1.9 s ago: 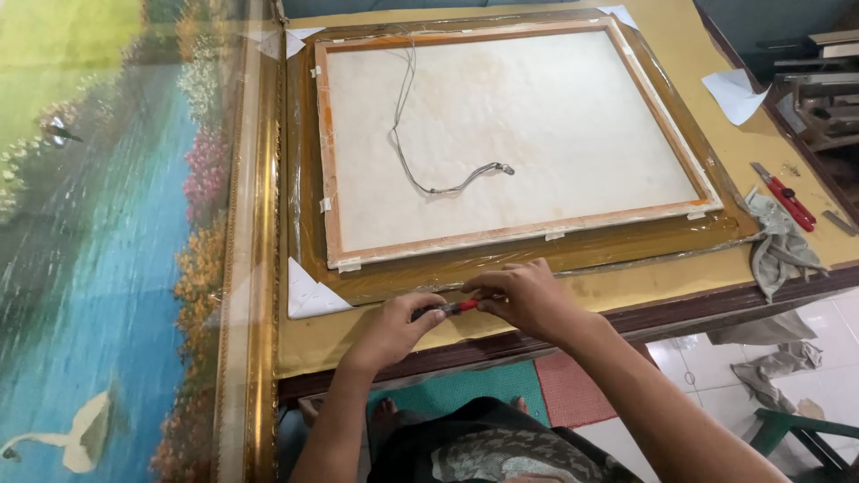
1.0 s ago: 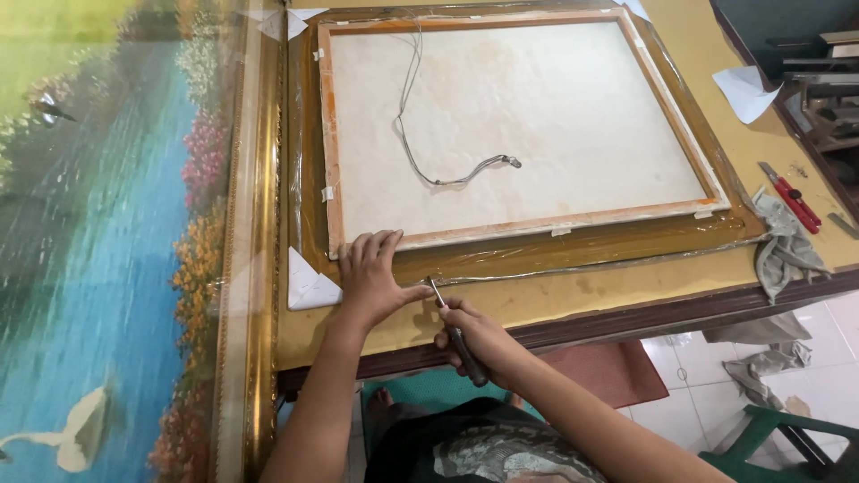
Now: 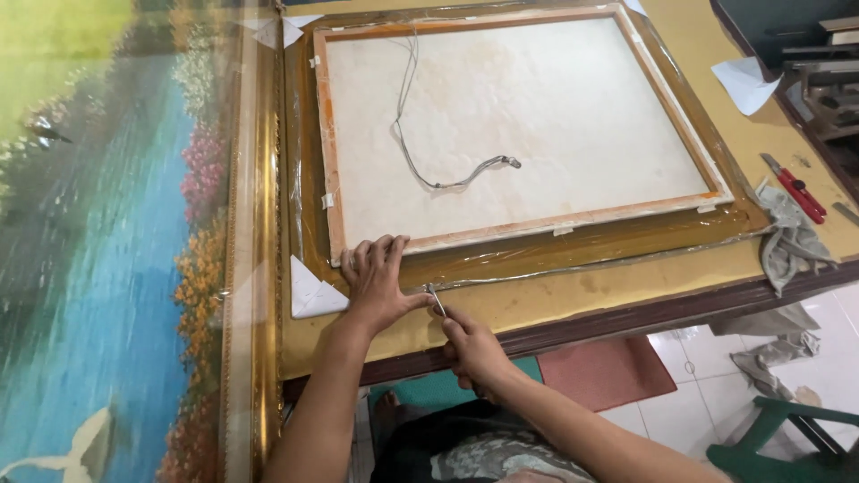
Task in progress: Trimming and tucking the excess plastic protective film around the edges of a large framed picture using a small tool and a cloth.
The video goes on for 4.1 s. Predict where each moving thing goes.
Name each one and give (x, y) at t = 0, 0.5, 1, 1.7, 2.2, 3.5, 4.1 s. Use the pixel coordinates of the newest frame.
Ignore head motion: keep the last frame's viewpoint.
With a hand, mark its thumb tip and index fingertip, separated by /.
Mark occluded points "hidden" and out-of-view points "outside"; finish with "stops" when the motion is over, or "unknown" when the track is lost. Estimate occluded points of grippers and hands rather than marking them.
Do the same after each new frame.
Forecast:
red and black screwdriver: (450, 326) (451, 318) (451, 334) (447, 334) (440, 323) (450, 327) (496, 283)
left hand: (438, 301)/(408, 240) (432, 300)/(404, 240) (435, 295)/(407, 239) (439, 292)/(410, 237) (436, 293)/(409, 237) (433, 295)/(405, 237) (428, 281)/(424, 257)
right hand: (450, 319)/(432, 305) (446, 329)/(442, 304) (446, 324)/(431, 313) (444, 315)/(429, 313) (438, 320)/(419, 315) (439, 314)/(435, 303) (478, 291)/(476, 275)

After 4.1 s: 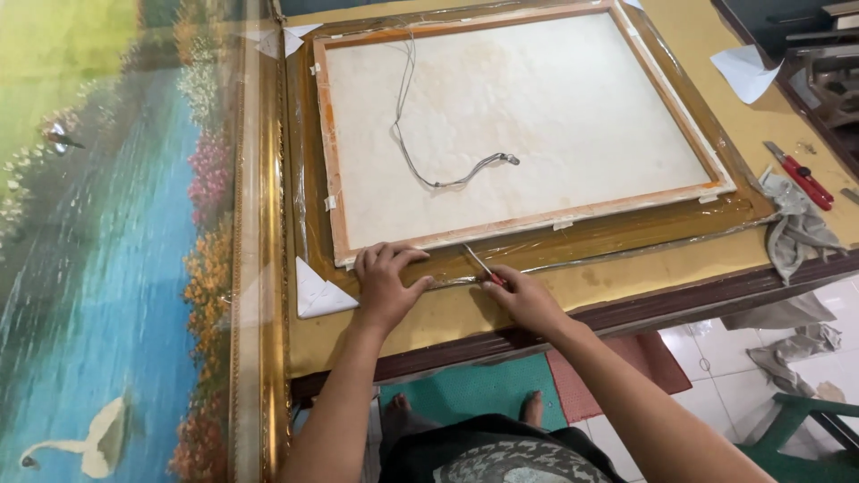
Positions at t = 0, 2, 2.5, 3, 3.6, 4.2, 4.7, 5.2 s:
red and black screwdriver: (498, 280) hidden hidden outside (813, 292) (624, 368) (506, 305) (472, 289)
left hand: (431, 281)/(427, 258) outside (810, 140)/(809, 142) (855, 180)/(837, 178) (758, 376)/(684, 348) (577, 441)/(512, 397) (443, 316)/(429, 295) (426, 294)/(427, 292)

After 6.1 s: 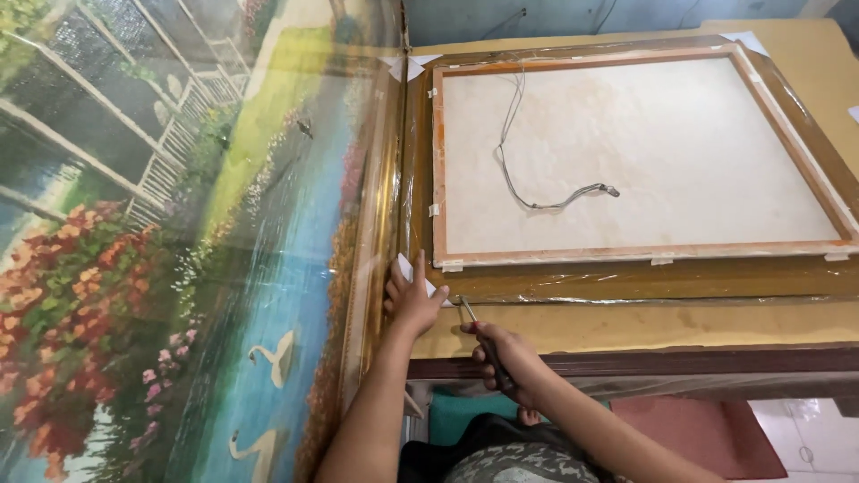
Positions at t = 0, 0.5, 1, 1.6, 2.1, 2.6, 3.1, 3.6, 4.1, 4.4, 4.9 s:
red and black screwdriver: (485, 342) (491, 358) (489, 353) (496, 356) (487, 351) (484, 350) (492, 350) (496, 333) (487, 353) (481, 350) (487, 334)
left hand: (446, 286)/(420, 251) (458, 292)/(427, 270) (468, 276)/(403, 264) (460, 284)/(404, 266) (466, 292)/(403, 261) stops
right hand: (478, 324)/(458, 327) (488, 341)/(465, 344) (483, 333)/(469, 333) (494, 350)/(478, 349) (482, 336)/(467, 335) (480, 331)/(469, 328) (492, 340)/(472, 343) (492, 324)/(476, 322) (486, 342)/(470, 342) (478, 332)/(469, 332) (482, 328)/(473, 326)

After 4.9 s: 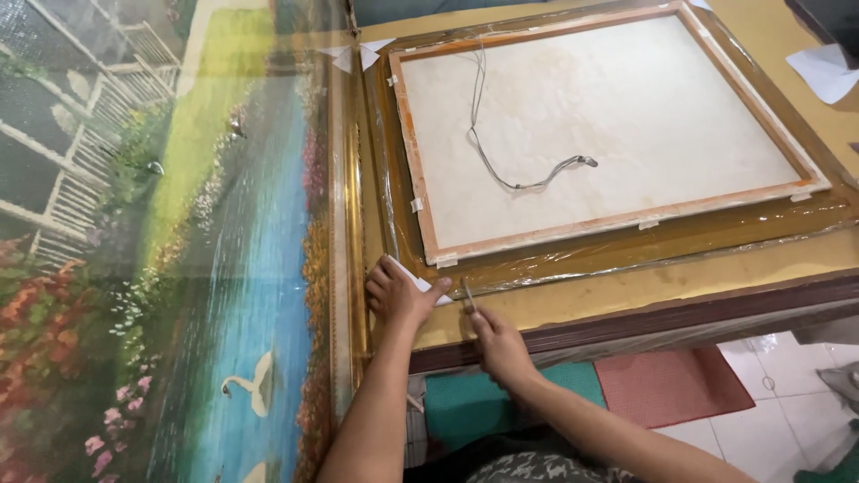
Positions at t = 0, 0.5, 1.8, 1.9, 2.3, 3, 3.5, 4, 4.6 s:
red and black screwdriver: (478, 322) (481, 341) (480, 331) (483, 329) (489, 334) (524, 291) (542, 278) (545, 276) (594, 243)
left hand: (451, 283)/(382, 258) (450, 280)/(383, 257) (450, 279)/(384, 257) (450, 280)/(384, 259) (452, 281)/(386, 257) (450, 282)/(431, 251) (462, 295)/(462, 292) (460, 269)/(458, 268) (559, 270)/(558, 267)
right hand: (472, 316)/(462, 315) (477, 321)/(458, 324) (478, 323)/(461, 328) (481, 328)/(470, 327) (487, 318)/(465, 321) (512, 303)/(519, 301) (530, 289)/(532, 286) (536, 288)/(536, 284) (572, 258)/(572, 251)

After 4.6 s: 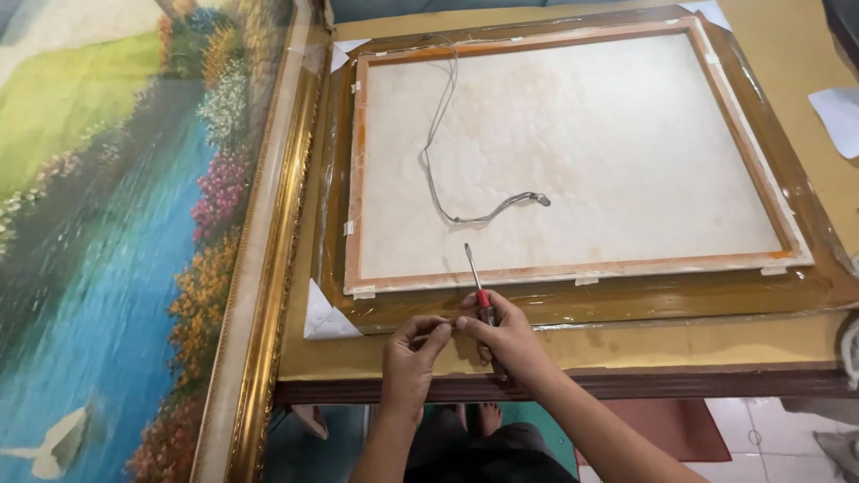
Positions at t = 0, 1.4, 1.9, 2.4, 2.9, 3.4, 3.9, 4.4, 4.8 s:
red and black screwdriver: (485, 305) outside outside outside (596, 276) (492, 325) (438, 346) (376, 362) (359, 374)
left hand: (448, 327)/(447, 323) (702, 222)/(691, 216) (708, 223)/(695, 218) (706, 226)/(709, 274) (450, 289)/(443, 280) (380, 339)/(348, 312) (400, 367)/(371, 340) (330, 313)/(312, 324) (319, 318)/(306, 319)
right hand: (456, 319)/(463, 310) outside outside outside (585, 280)/(575, 279) (486, 336)/(481, 314) (438, 357)/(425, 330) (369, 366)/(368, 341) (349, 371)/(356, 347)

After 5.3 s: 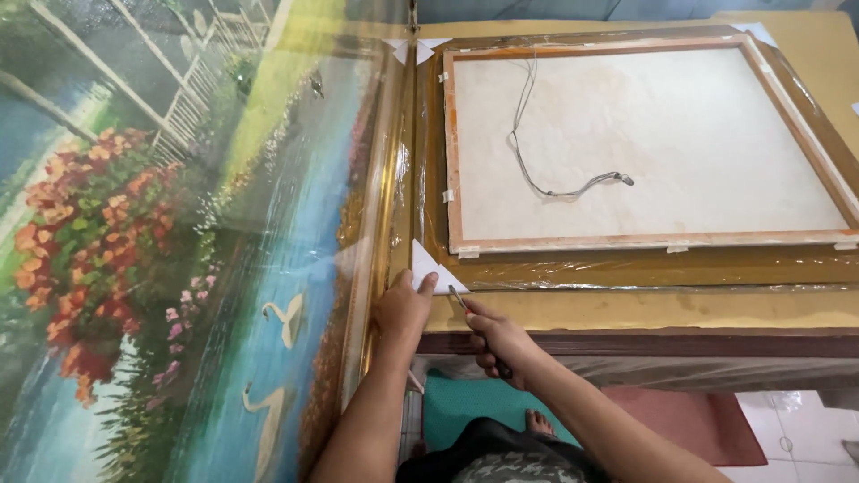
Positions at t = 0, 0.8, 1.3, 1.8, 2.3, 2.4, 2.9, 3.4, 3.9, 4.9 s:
red and black screwdriver: (472, 322) (470, 320) (526, 302) stops
left hand: (433, 273)/(414, 283) (434, 276)/(410, 282) (435, 290)/(430, 275) (448, 286)/(444, 289) (443, 289)/(441, 291) (444, 289)/(442, 290) (443, 290)/(438, 283) (447, 299)/(449, 296) (442, 291)/(446, 288) (446, 293)/(445, 290)
right hand: (469, 316)/(467, 300) (468, 324)/(462, 310) (509, 320)/(517, 281) (514, 327)/(520, 281) stops

